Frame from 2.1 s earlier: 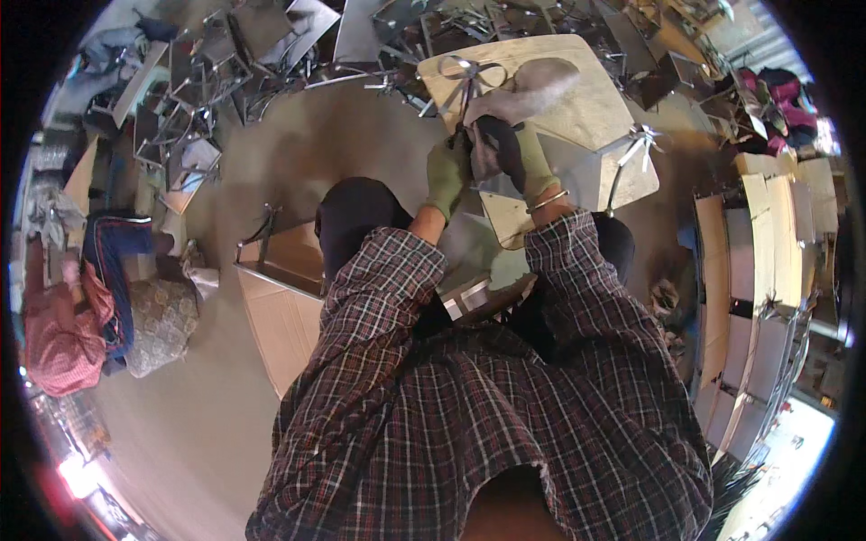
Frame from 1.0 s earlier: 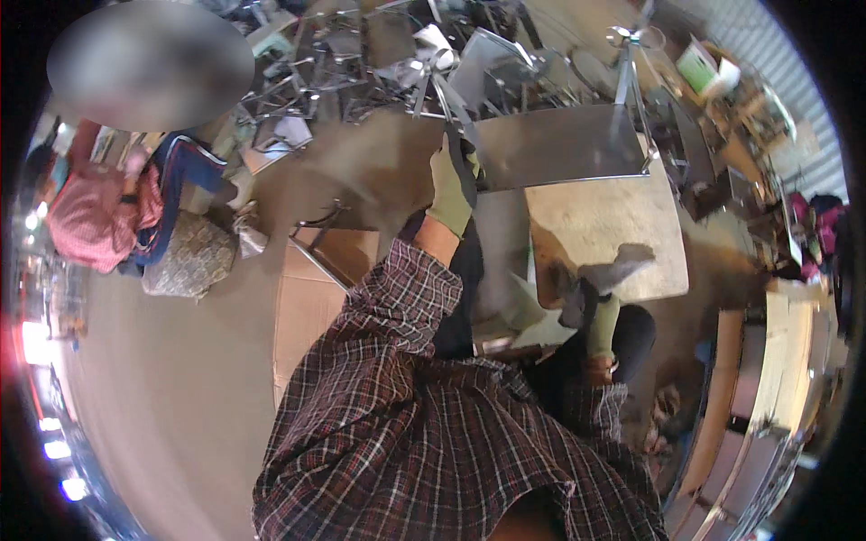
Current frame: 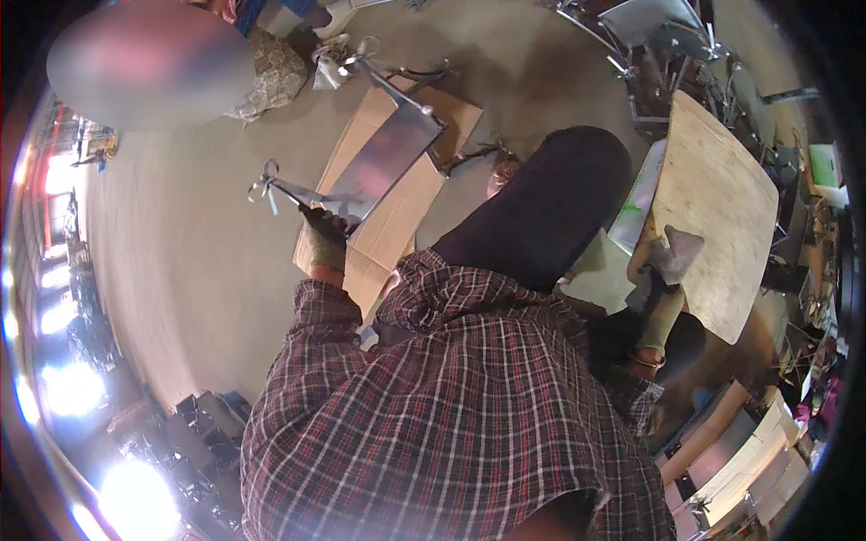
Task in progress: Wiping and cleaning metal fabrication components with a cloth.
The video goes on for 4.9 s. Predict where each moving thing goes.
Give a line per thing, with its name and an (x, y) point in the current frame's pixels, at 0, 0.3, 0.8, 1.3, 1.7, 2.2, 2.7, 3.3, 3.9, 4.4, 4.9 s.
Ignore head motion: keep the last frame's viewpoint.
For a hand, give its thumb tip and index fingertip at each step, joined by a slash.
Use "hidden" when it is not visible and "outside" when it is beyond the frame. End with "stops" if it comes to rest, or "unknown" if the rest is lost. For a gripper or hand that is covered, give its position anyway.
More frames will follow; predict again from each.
metal tray with bow handles: (382, 162) (343, 185) (364, 212) (386, 189) stops
metal tray with bow handles: (449, 124) (449, 124) (449, 124) (449, 124) (451, 120) (528, 46) (748, 123) (701, 229) (721, 238) (733, 239) (717, 245)
gray wiping cloth: (671, 254) (675, 258) (677, 268) (678, 278) (673, 284) (701, 273) (725, 252) (739, 315) (738, 263) (741, 275) (721, 218)
left hand: (299, 203)/(320, 212) (289, 238)/(310, 243) (335, 253)/(344, 250) (422, 178)/(411, 178) (451, 144)/(443, 145) (521, 62)/(526, 61) (721, 181)/(724, 172) (646, 167)/(646, 156) (714, 202)/(706, 210) (698, 211)/(694, 210) (686, 179)/(684, 201)
right hand: (653, 271)/(656, 270) (658, 274)/(655, 278) (663, 282)/(663, 285) (668, 284)/(668, 286) (661, 292)/(664, 293) (692, 278)/(688, 276) (727, 281)/(727, 252) (747, 308)/(755, 308) (706, 257)/(713, 251) (698, 260)/(713, 251) (716, 240)/(722, 233)

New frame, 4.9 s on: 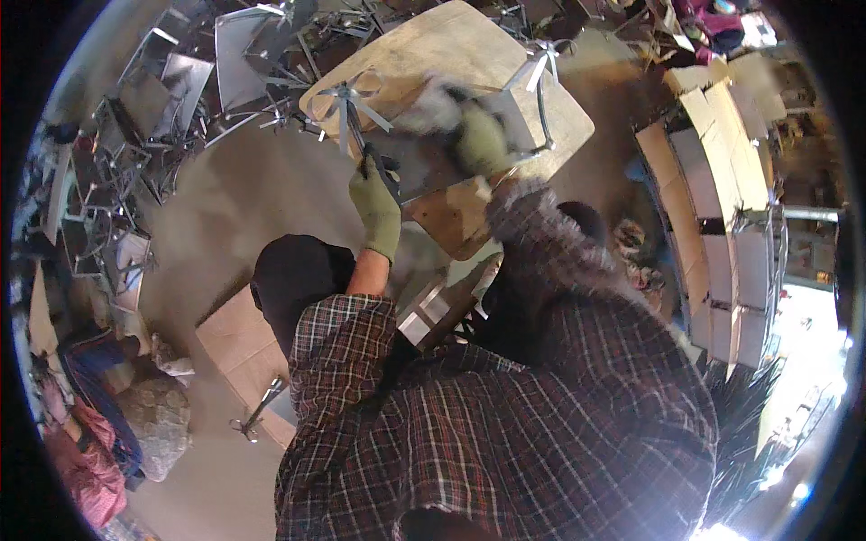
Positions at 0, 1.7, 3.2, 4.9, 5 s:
metal tray with bow handles: (453, 142) (416, 158) (448, 142) (452, 149) (461, 151)
gray wiping cloth: (436, 111) (458, 124) (515, 137) (392, 172) (348, 179)
left hand: (368, 153)/(390, 164) (338, 169)/(360, 177) (370, 149)/(390, 164) (363, 153)/(382, 149) (378, 160)/(379, 146)
right hand: (454, 129)/(451, 116) (428, 161)/(437, 157) (536, 146)/(544, 139) (434, 191)/(437, 166) (379, 185)/(366, 148)

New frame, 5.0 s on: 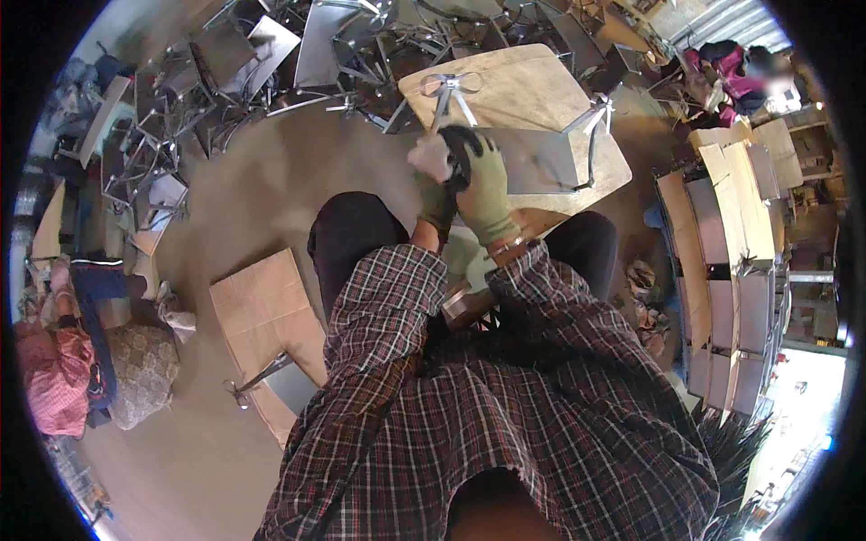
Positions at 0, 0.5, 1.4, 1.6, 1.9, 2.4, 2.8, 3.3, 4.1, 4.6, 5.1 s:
metal tray with bow handles: (521, 162) (517, 160) (527, 164) (537, 168) (527, 164) (516, 160) (521, 159) (530, 158) (501, 135) (477, 137) (453, 132)
gray wiping cloth: (432, 156) (426, 141) (488, 183) (491, 180) (474, 174) (487, 165) (509, 178) (494, 201) (627, 202) (571, 186) (536, 195)
wooden work board: (517, 133) (517, 133) (517, 133) (517, 133) (517, 133) (517, 133) (517, 133) (517, 133) (559, 127) (547, 122) (540, 121)
left hand: (449, 154)/(451, 143) (429, 152)/(442, 141) (458, 140)/(471, 129) (466, 149)/(477, 139) (470, 151)/(481, 150) (454, 142)/(468, 149) (439, 127)/(461, 140) (452, 110)/(471, 130) (417, 95)/(434, 115) (408, 102)/(428, 115) (357, 95)/(382, 112)
right hand: (456, 168)/(454, 133) (451, 163)/(444, 134) (502, 215)/(506, 189) (484, 210)/(501, 182) (463, 192)/(469, 174) (460, 211)/(471, 186) (498, 213)/(506, 205) (485, 219)/(493, 203) (627, 193)/(626, 193) (572, 197)/(577, 195) (535, 203)/(537, 192)

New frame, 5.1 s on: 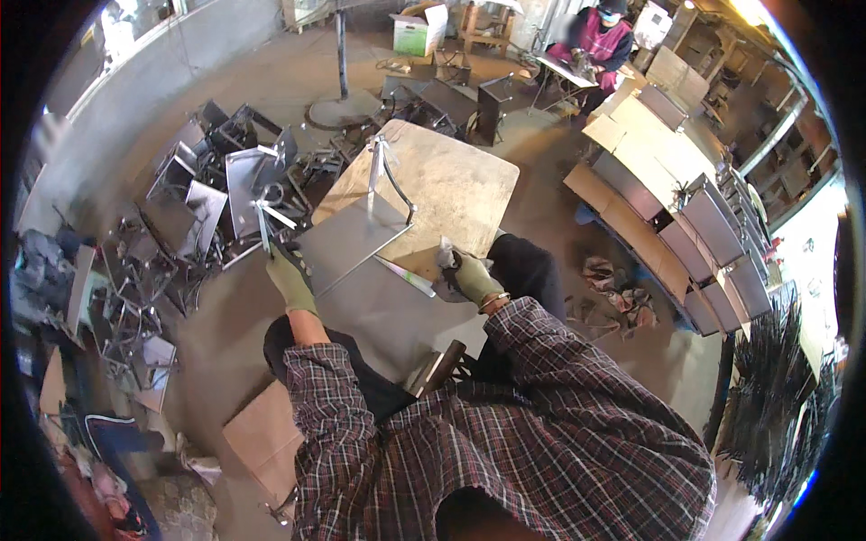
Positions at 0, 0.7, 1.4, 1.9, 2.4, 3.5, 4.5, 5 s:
metal tray with bow handles: (349, 241) (273, 285) (321, 219) (333, 246) (347, 253) (336, 277) (339, 283) (367, 263)
gray wiping cloth: (447, 257) (359, 348) (407, 265) (468, 246) (470, 226) (446, 204) (340, 241) (369, 245)
wooden work board: (419, 196) (381, 261) (372, 247) (379, 257) (392, 260) (380, 267) stops
left hand: (270, 242)/(293, 247) (199, 306)/(219, 306) (251, 255)/(272, 251) (263, 268)/(269, 266) (289, 281)/(296, 283) (291, 321)/(289, 324) (306, 321)/(309, 319) (312, 324)/(304, 320)
right hand: (447, 263)/(447, 254) (363, 343)/(351, 334) (418, 256)/(418, 248) (471, 223)/(466, 222) (470, 224)/(467, 210) (448, 208)/(450, 205) (339, 257)/(331, 237) (348, 291)/(349, 280)

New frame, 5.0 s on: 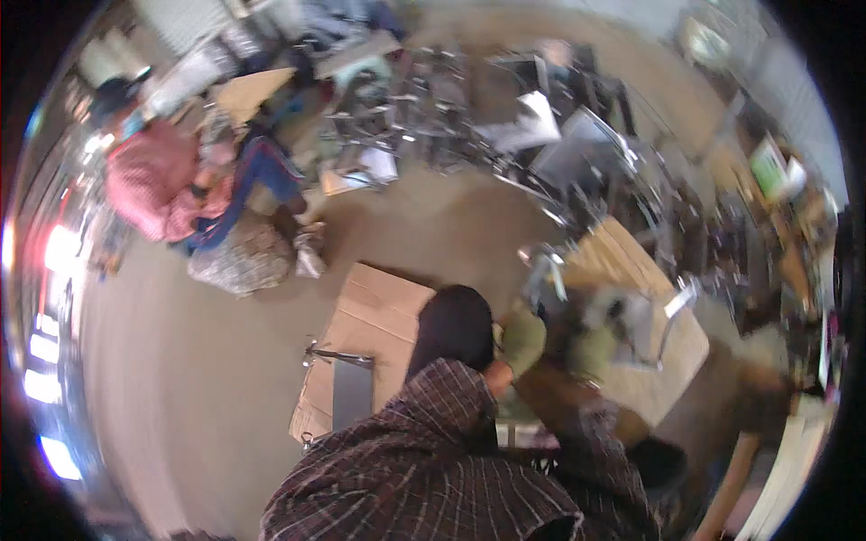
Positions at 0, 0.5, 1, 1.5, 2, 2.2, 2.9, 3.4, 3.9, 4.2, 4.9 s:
metal tray with bow handles: (599, 325) (585, 323) (578, 318) (574, 322) (570, 338) (586, 353) (586, 353) (570, 339) (574, 341) (563, 334) (568, 334)
gray wiping cloth: (612, 311) (553, 296) (558, 322) (645, 327) (635, 393) (643, 418) (615, 414) (623, 380) (639, 372) (635, 365) (637, 379)
left hand: (514, 314)/(512, 303) (513, 314)/(519, 316) (514, 312)/(520, 314) (515, 308)/(518, 309) (510, 285)/(506, 271) (550, 330)/(557, 307) (609, 389)/(611, 379) (628, 339)/(641, 330) (642, 321)/(650, 322) (638, 322)/(644, 317) (642, 341)/(647, 337)
right hand: (562, 322)/(570, 314) (555, 326)/(563, 313) (562, 357)/(572, 335) (637, 344)/(661, 327) (637, 403)/(644, 397) (652, 420)/(652, 405) (635, 419)/(633, 403) (655, 377)/(649, 366) (666, 365)/(666, 351) (663, 358)/(659, 355) (665, 371)/(669, 359)

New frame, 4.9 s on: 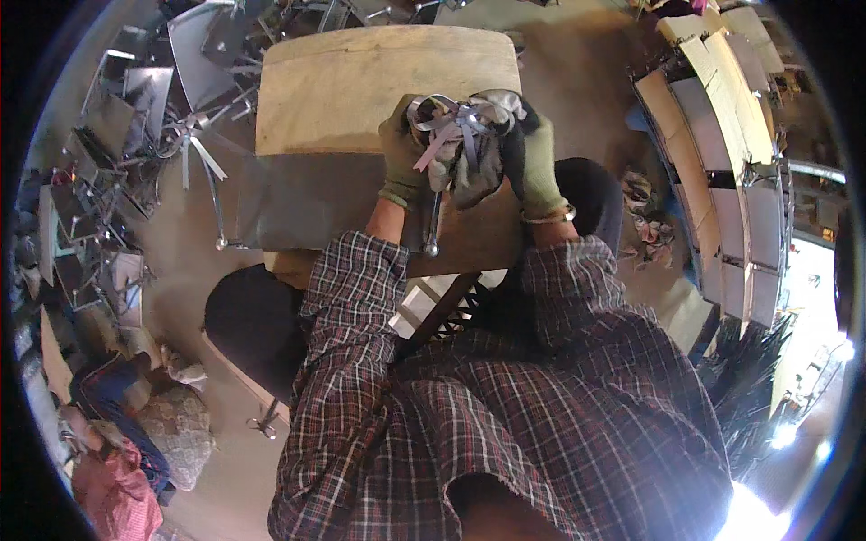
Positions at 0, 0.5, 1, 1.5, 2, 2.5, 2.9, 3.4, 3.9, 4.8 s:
metal tray with bow handles: (332, 200) (328, 194) (322, 193) (324, 194) (330, 192) (329, 193) (320, 194) (340, 191) (319, 186) (319, 180)
gray wiping cloth: (474, 149) (468, 153) (454, 174) (446, 170) (459, 171) (480, 158) (471, 156) (470, 195) (407, 218) (409, 187)
left hand: (435, 107)/(440, 98) (417, 118)/(427, 106) (402, 156)/(410, 141) (389, 150)/(398, 139) (405, 155)/(415, 142) (419, 100)/(437, 96) (433, 108)/(442, 102) (355, 166)/(351, 150) (377, 192)/(360, 169) (368, 179)/(361, 160)
right hand: (500, 112)/(492, 97) (509, 135)/(504, 128) (483, 152)/(477, 136) (485, 136)/(480, 123) (494, 139)/(488, 125) (513, 137)/(504, 124) (507, 135)/(500, 131) (492, 188)/(486, 168) (443, 251)/(421, 225) (427, 242)/(420, 210)

